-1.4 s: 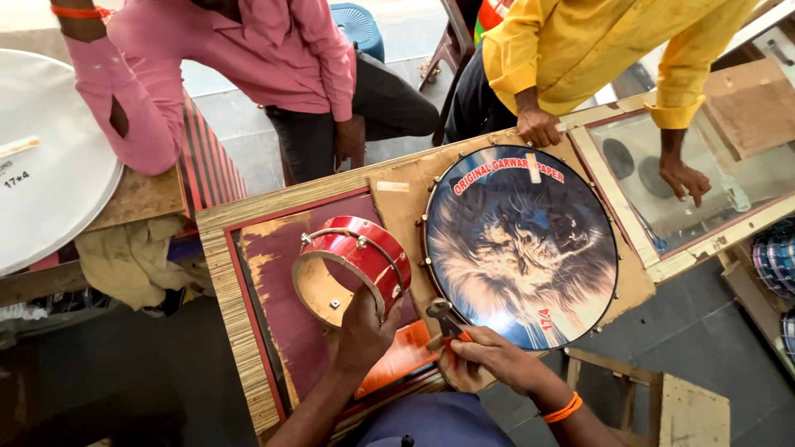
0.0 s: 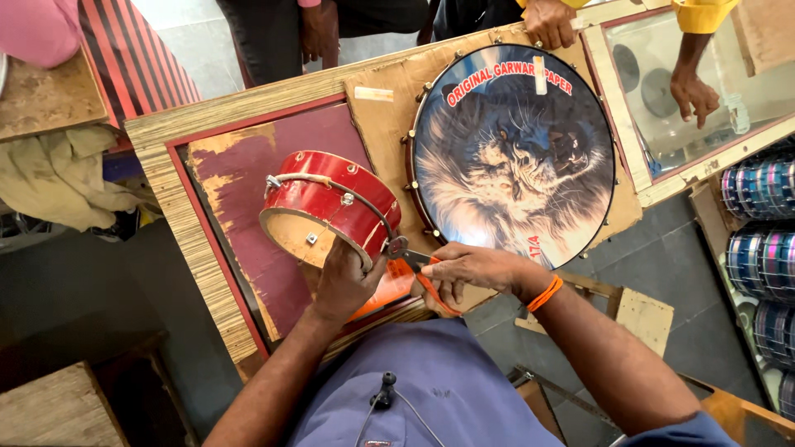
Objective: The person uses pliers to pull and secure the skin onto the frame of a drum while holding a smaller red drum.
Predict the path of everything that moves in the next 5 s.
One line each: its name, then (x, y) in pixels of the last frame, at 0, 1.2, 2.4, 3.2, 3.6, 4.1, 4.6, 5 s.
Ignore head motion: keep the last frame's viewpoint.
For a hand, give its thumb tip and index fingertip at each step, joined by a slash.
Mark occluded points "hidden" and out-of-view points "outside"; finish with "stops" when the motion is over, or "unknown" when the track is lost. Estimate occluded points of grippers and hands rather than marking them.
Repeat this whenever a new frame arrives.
small red drum shell: (330, 211) (331, 213) (330, 205) (350, 189) (353, 196) (360, 196) (355, 199) (355, 192)
orange-handled pliers: (420, 266) (411, 270) (421, 257) (438, 272) (433, 274) (431, 262) stops
left hand: (384, 256)/(370, 238) (387, 259)/(371, 246) (379, 220)/(390, 204) (390, 201)/(385, 221) (390, 210)/(387, 214) (402, 223)/(398, 220) (402, 223)/(400, 223) (402, 218)/(405, 197)
right hand: (427, 269)/(427, 279) (421, 278)/(410, 300) (420, 265)/(415, 276) (436, 289)/(433, 307) (438, 290)/(435, 307) (438, 277)/(443, 295) (433, 277)/(435, 299) (433, 271)/(429, 285)

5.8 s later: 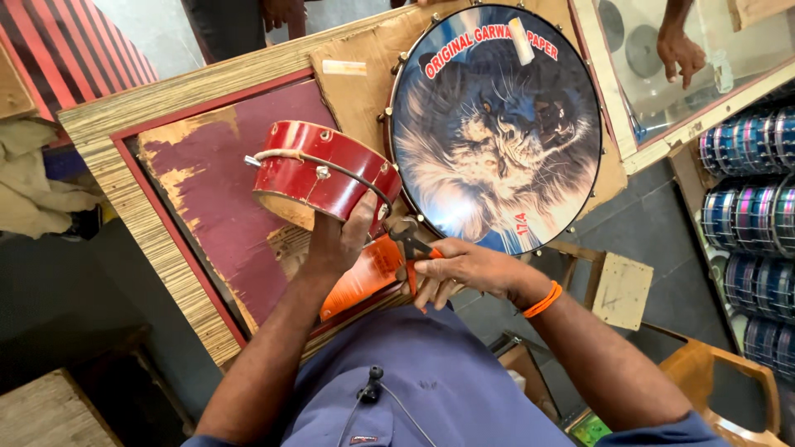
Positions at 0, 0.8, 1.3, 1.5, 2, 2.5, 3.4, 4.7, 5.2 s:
small red drum shell: (327, 176) (332, 188) (333, 192) (332, 192) (332, 189) (336, 172) (324, 162) (329, 189) (327, 201)
orange-handled pliers: (414, 251) (417, 252) (416, 254) (414, 253) (412, 261) (407, 255) (404, 264) (413, 289) (419, 293)
left hand: (369, 200)/(370, 197) (380, 223)/(379, 212) (387, 225)/(386, 226) (386, 226)/(386, 225) (383, 222)/(401, 189) (382, 209)/(394, 191) (376, 218)/(377, 216) (396, 244)/(393, 249) (405, 269)/(427, 210)
right hand: (418, 263)/(415, 277) (415, 267)/(422, 294) (414, 260)/(417, 291) (410, 258)/(417, 290) (404, 273)/(420, 296) (398, 265)/(410, 291) (418, 280)/(396, 302) (422, 291)/(403, 331) (432, 296)/(405, 348)

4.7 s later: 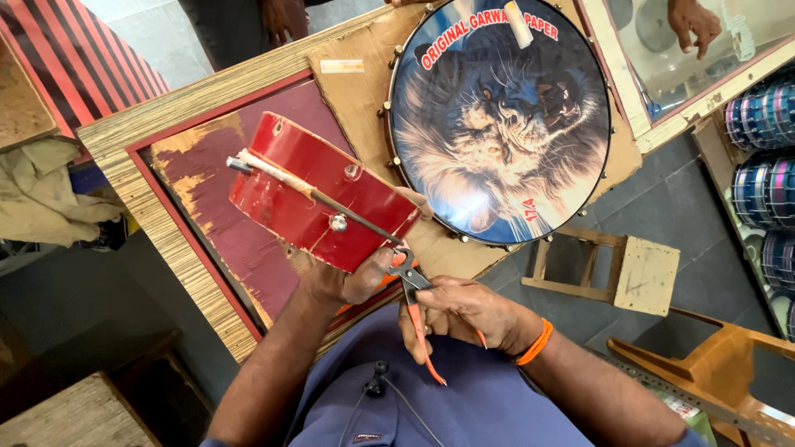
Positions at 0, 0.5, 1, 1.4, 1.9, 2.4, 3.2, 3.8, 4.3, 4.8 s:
small red drum shell: (320, 192) (317, 205) (314, 201) (305, 201) (291, 187) (292, 215) (299, 220) (313, 227) (305, 220) (303, 213)
orange-handled pliers: (414, 286) (419, 289) (427, 277) (424, 247) (428, 273) (410, 295) (421, 302) (432, 312) (431, 281) (398, 223)
left hand: (393, 242)/(387, 247) (400, 266)/(419, 206) (406, 263)/(417, 213) (392, 234)/(393, 207) (351, 236)/(351, 221) (381, 262)/(400, 198) (398, 287)/(416, 211) (416, 289)/(434, 229) (403, 279)/(409, 238) (371, 205)/(369, 206)
right hand: (422, 287)/(407, 328) (431, 291)/(408, 345) (427, 292)/(429, 323) (432, 261)/(449, 251) (432, 297)/(421, 315) (437, 302)/(392, 328) (449, 307)/(393, 339) (452, 312)/(442, 355) (434, 296)/(434, 313) (416, 238)/(427, 231)

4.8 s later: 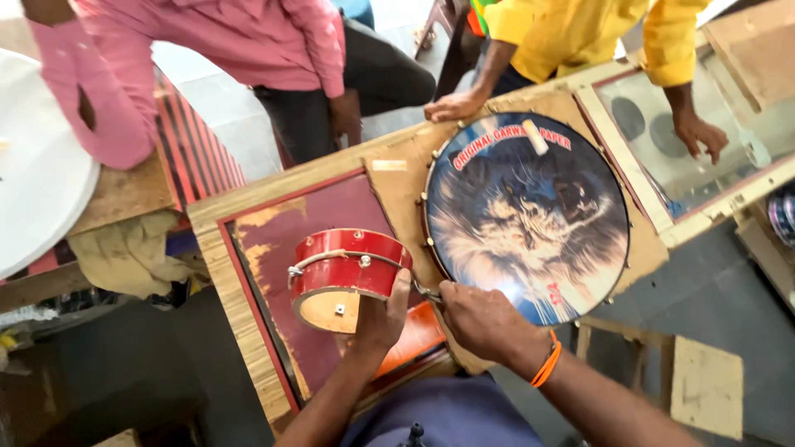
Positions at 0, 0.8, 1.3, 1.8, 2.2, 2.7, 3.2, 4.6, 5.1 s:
small red drum shell: (350, 279) (345, 292) (341, 289) (337, 269) (341, 277) (348, 288) (350, 285) stops
orange-handled pliers: (429, 293) (421, 292) (416, 283) (434, 323) (412, 324) (413, 331) stops
left hand: (406, 276)/(405, 277) (399, 297)/(397, 297) (390, 280)/(388, 284) (389, 288)/(375, 272) (382, 296)/(379, 285) (387, 323)/(383, 307) (392, 321)/(386, 304) (387, 323)/(392, 314) (389, 329)/(395, 320)
right hand: (445, 308)/(454, 301) (446, 303)/(446, 296) (444, 297)/(442, 285) (442, 325)/(430, 346) (426, 322)/(397, 352) (427, 331)/(403, 371) (424, 337)/(424, 364) (431, 335)/(408, 360) (431, 332)/(412, 361)

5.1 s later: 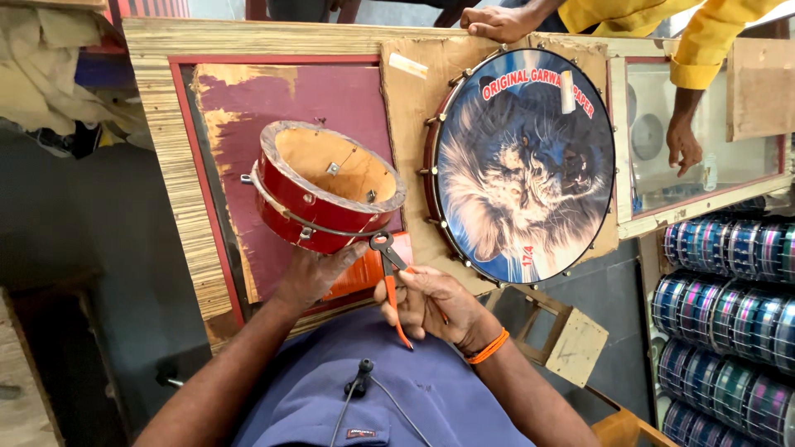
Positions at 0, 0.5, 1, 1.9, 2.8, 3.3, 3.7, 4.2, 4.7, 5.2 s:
small red drum shell: (328, 186) (330, 183) (337, 186) (331, 183) (324, 184) (335, 185) (343, 178) (344, 179) (335, 175) (326, 180)
orange-handled pliers: (391, 262) (397, 255) (413, 246) (406, 252) (388, 253) (397, 255) (399, 253) (418, 225) (405, 252) (392, 247)
left hand: (352, 249)/(367, 243) (360, 246)/(373, 236) (385, 235)/(388, 224) (372, 217)/(370, 197) (356, 231)/(355, 213) (367, 235)/(369, 217) (373, 232)/(369, 212) (392, 214)/(390, 198) (375, 213)/(367, 192) (359, 225)/(348, 197)
right hand: (408, 268)/(379, 292) (407, 277)/(392, 285) (427, 269)/(429, 257) (418, 270)/(378, 279) (404, 271)/(366, 297) (405, 272)/(398, 299) (403, 283)/(400, 296) (433, 243)/(441, 241) (416, 277)/(378, 290) (409, 271)/(365, 297)

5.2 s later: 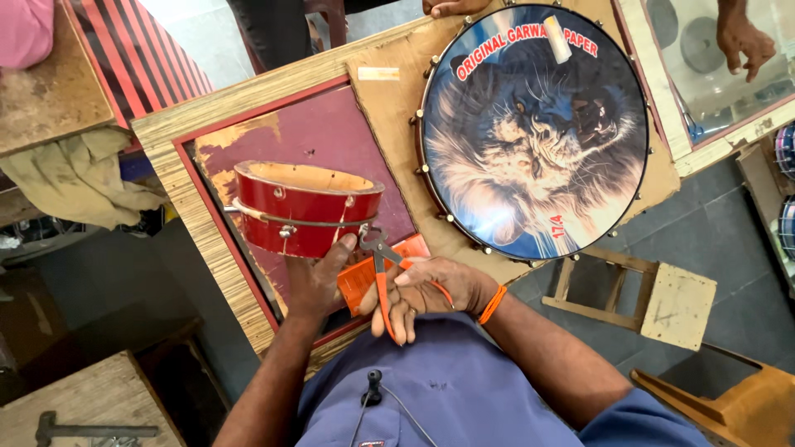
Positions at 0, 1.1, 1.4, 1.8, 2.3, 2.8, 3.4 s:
small red drum shell: (307, 209) (304, 209) (306, 215) (316, 203) (339, 215) (343, 226) (333, 227)
orange-handled pliers: (383, 257) (378, 259) (381, 271) (391, 266) (426, 240) (434, 250) (431, 255)
left hand: (349, 242)/(334, 217) (346, 248)/(337, 228) (353, 249)/(343, 233) (362, 244)/(360, 229) (393, 227)/(383, 218) (388, 232)/(367, 219) (360, 228)/(352, 225)
right hand: (402, 278)/(369, 310) (394, 269)/(386, 304) (390, 286)/(389, 313) (400, 293)/(396, 297) (448, 259)/(454, 248) (457, 266)/(463, 254) (450, 269)/(447, 262)

